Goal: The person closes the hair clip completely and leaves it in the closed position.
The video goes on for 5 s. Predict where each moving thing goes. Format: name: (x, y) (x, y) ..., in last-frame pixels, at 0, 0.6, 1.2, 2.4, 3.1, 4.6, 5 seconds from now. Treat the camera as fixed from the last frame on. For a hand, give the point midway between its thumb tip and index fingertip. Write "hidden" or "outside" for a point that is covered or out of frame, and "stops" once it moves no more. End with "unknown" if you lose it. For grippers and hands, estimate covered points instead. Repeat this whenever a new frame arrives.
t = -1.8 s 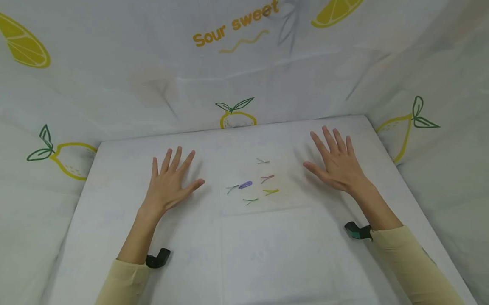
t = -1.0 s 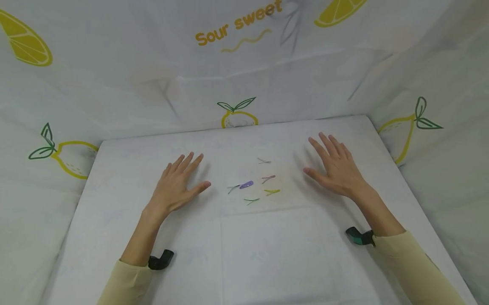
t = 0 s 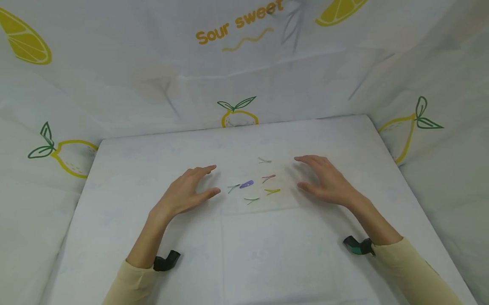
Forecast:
left hand: (222, 180) (233, 187) (241, 192) (260, 198) (269, 194) (274, 193) (273, 193)
right hand: (304, 173) (296, 181) (291, 186) (287, 190) stops

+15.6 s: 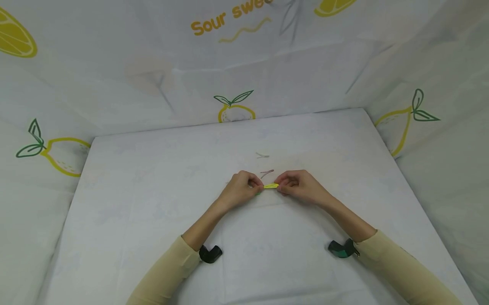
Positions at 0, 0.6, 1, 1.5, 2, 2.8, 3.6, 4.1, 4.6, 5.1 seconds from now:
left hand: (268, 189) (269, 190) (269, 190) (269, 190) (269, 190) (267, 184) (265, 177) stops
right hand: (282, 188) (282, 188) (283, 188) (283, 187) (283, 187) (284, 180) (282, 173) stops

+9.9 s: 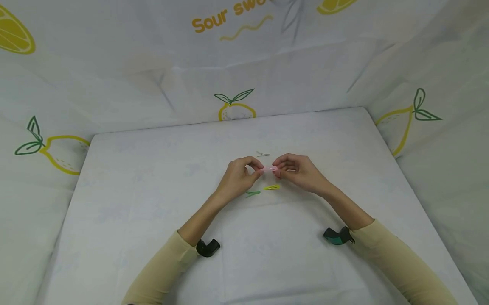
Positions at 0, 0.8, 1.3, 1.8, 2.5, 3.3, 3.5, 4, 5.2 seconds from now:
pink hair clip: (270, 169) (270, 172) (270, 173) (269, 174) (271, 176) (270, 177) stops

